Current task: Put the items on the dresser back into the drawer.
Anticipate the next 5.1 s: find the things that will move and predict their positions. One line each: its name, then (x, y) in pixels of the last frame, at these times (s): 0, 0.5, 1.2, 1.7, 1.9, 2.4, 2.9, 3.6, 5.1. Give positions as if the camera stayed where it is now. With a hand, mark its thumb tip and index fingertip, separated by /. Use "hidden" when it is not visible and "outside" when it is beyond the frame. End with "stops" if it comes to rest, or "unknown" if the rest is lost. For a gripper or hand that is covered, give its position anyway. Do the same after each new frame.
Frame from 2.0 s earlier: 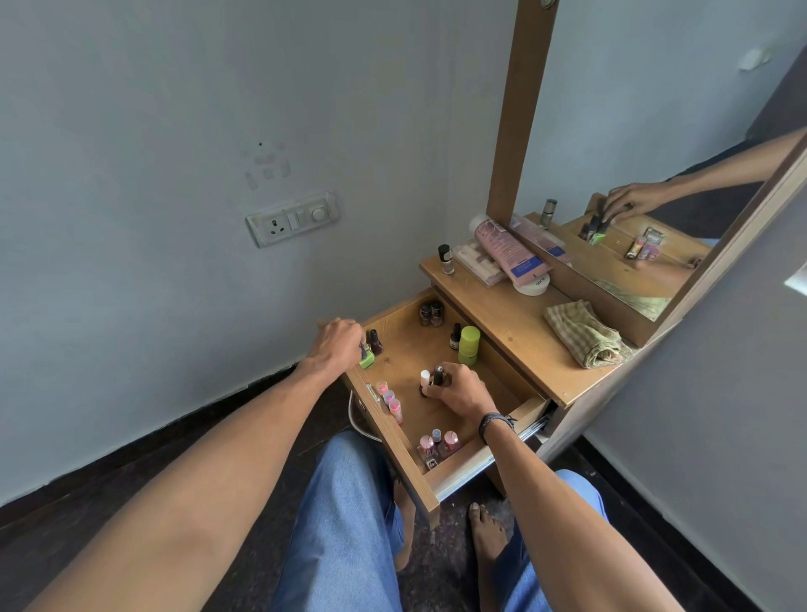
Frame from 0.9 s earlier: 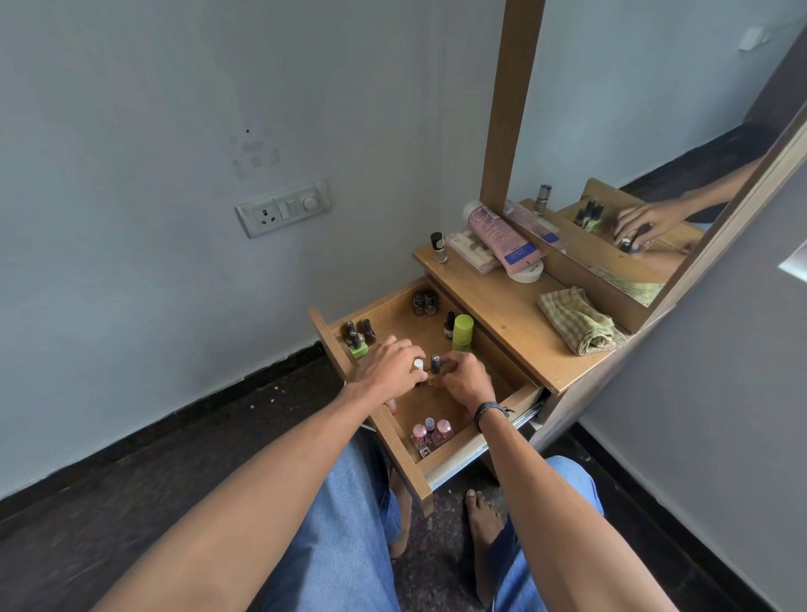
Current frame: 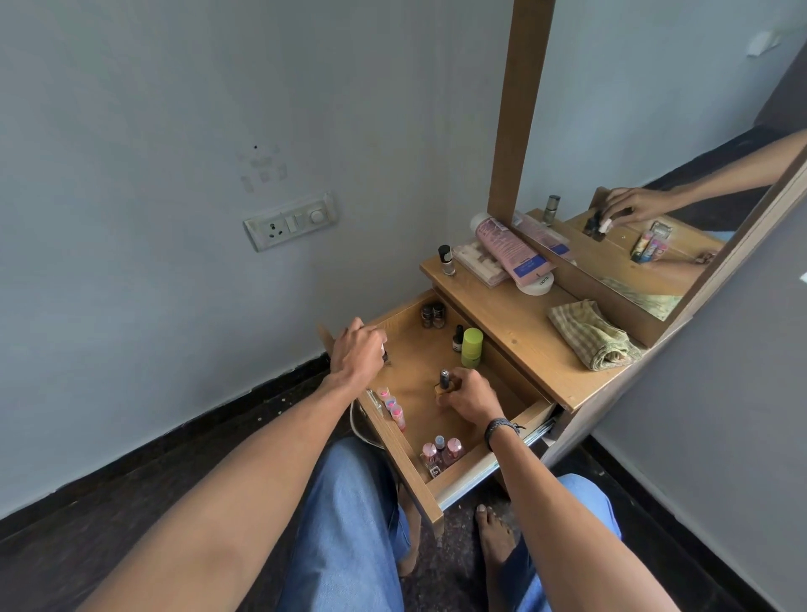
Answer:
yellow nail polish with gray cap: (444, 385) (442, 385) (442, 383) (410, 370) (394, 365) (371, 364) stops
left hand: (370, 349)/(381, 337) (371, 348)/(380, 334) (365, 348)/(370, 332) (353, 353)/(346, 326) (345, 351)/(345, 327) (346, 349)/(346, 328) (351, 350)/(348, 330) stops
right hand: (439, 402)/(445, 391) (436, 403)/(441, 391) (439, 407)/(440, 390) (417, 385)/(413, 373) (404, 383)/(397, 369) (380, 379)/(386, 372) (377, 377)/(386, 369) (376, 378)/(381, 362) (433, 415)/(430, 425)

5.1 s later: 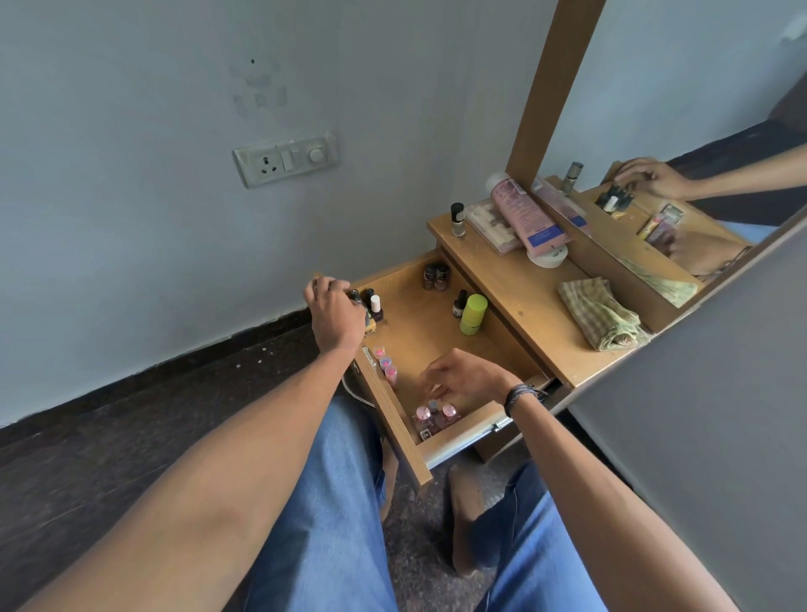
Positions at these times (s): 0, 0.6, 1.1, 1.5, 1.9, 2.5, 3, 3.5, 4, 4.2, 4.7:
clear nail polish with black cap: (458, 220) (458, 220) (458, 220) (458, 220) (458, 220) (458, 218) (440, 237) (426, 288) stops
left hand: (351, 302)/(348, 285) (352, 301)/(348, 285) (354, 303)/(349, 287) (353, 302)/(348, 287) (367, 293)/(366, 272) (466, 218)/(451, 200) (435, 232)/(438, 220) (427, 286)/(428, 275) (415, 303)/(418, 279) (416, 309)/(418, 282) (415, 293)/(423, 282)
right hand: (428, 380)/(424, 389) (416, 381)/(421, 407) (418, 383)/(436, 400) (445, 360)/(445, 360) (468, 349)/(465, 355) (469, 348)/(467, 353) (464, 352)/(460, 355) (456, 350)/(450, 350) (456, 351)/(452, 353) (457, 343)/(451, 342) (438, 275)/(432, 275)

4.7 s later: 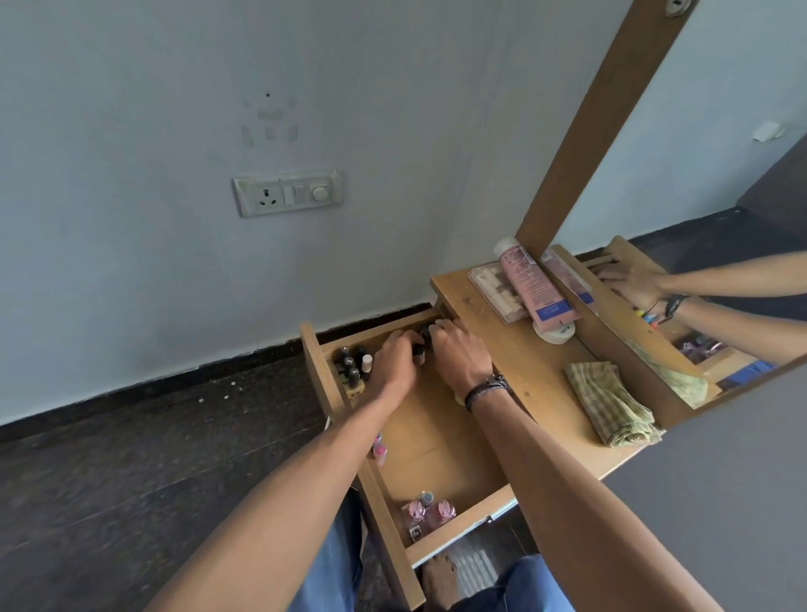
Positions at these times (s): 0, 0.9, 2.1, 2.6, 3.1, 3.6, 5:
clear nail polish with black cap: (419, 352) (419, 349) hidden hidden (429, 337) (424, 333) (423, 333)
left hand: (411, 353)/(421, 341) (411, 345)/(421, 339) (435, 332)/(435, 316) (411, 324)/(431, 306) (410, 335)/(428, 324) (419, 334)/(428, 317) (410, 333)/(424, 318)
right hand: (439, 338)/(432, 336) (444, 343)/(441, 329) (444, 341)/(437, 326) (449, 381)/(444, 378) (423, 383)/(422, 382) (413, 386)/(412, 358) (415, 378)/(422, 380)

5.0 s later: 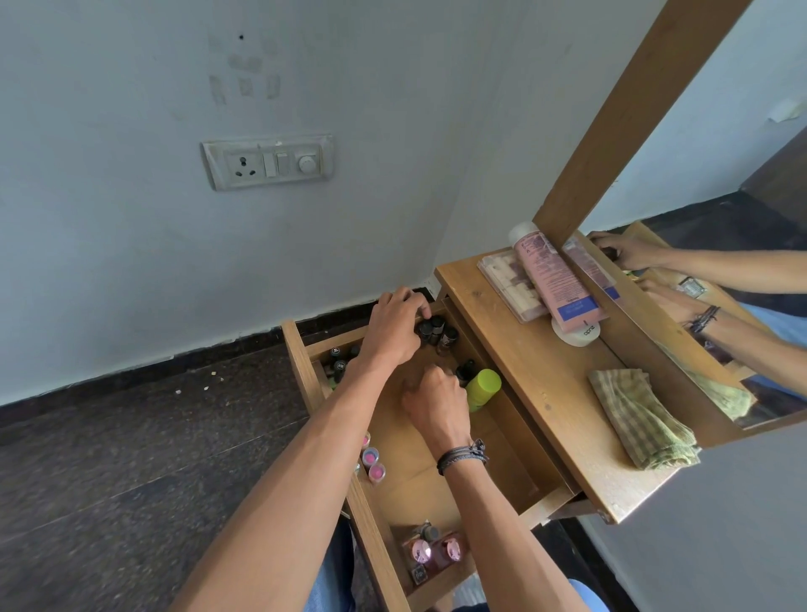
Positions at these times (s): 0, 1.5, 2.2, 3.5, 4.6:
pink Vaseline lotion tube: (554, 278) (554, 278) (544, 270) (538, 396) (420, 403)
left hand: (410, 331)/(427, 313) (430, 378)/(449, 364) (421, 444)/(439, 433) (472, 457)/(463, 392) (430, 420)/(400, 396)
right hand: (416, 383)/(423, 385) (487, 428)/(478, 425) (551, 318)/(573, 303) (604, 387)/(584, 350) (417, 485)/(456, 413)

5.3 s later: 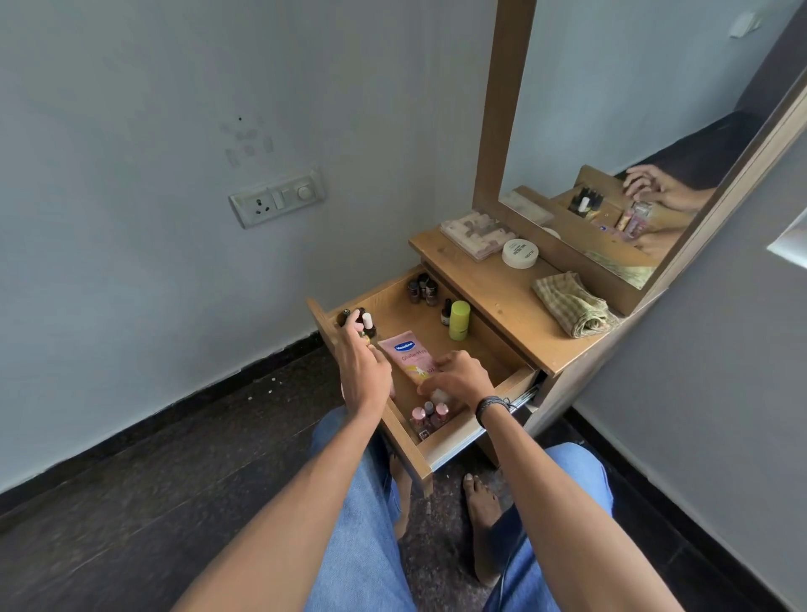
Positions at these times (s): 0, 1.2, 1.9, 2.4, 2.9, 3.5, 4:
left hand: (369, 353)/(360, 312) (383, 358)/(382, 333) (383, 357)/(382, 334) (382, 356)/(383, 337) (380, 355)/(378, 336) (392, 364)/(391, 338) (392, 370)/(393, 345)
right hand: (418, 392)/(435, 367) (414, 372)/(424, 369) (413, 372)/(425, 367) (411, 373)/(424, 366) (416, 359)/(431, 359) (454, 331)/(447, 330) (506, 259)/(518, 244)

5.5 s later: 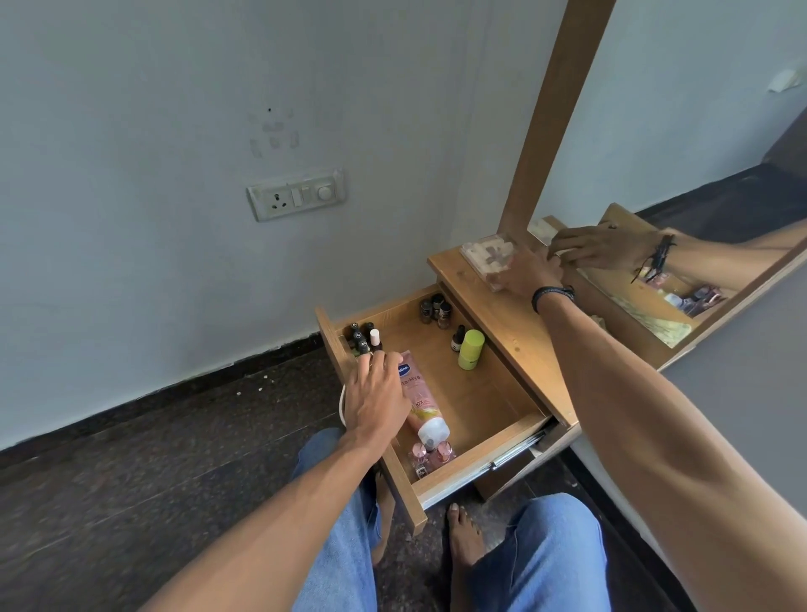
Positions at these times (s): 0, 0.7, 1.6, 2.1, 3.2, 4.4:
clear rectangular cosmetics case: (490, 259) (483, 265) (460, 343) (471, 407) stops
left hand: (402, 394)/(399, 361) (403, 394)/(397, 361) (403, 397)/(396, 348) (418, 386)/(443, 361) (420, 406)/(446, 392) (437, 405)/(443, 378)
right hand: (483, 281)/(513, 256) (471, 295)/(505, 267) (450, 381)/(483, 344) (459, 432)/(499, 395) (468, 422)/(489, 395) (474, 420)/(488, 413)

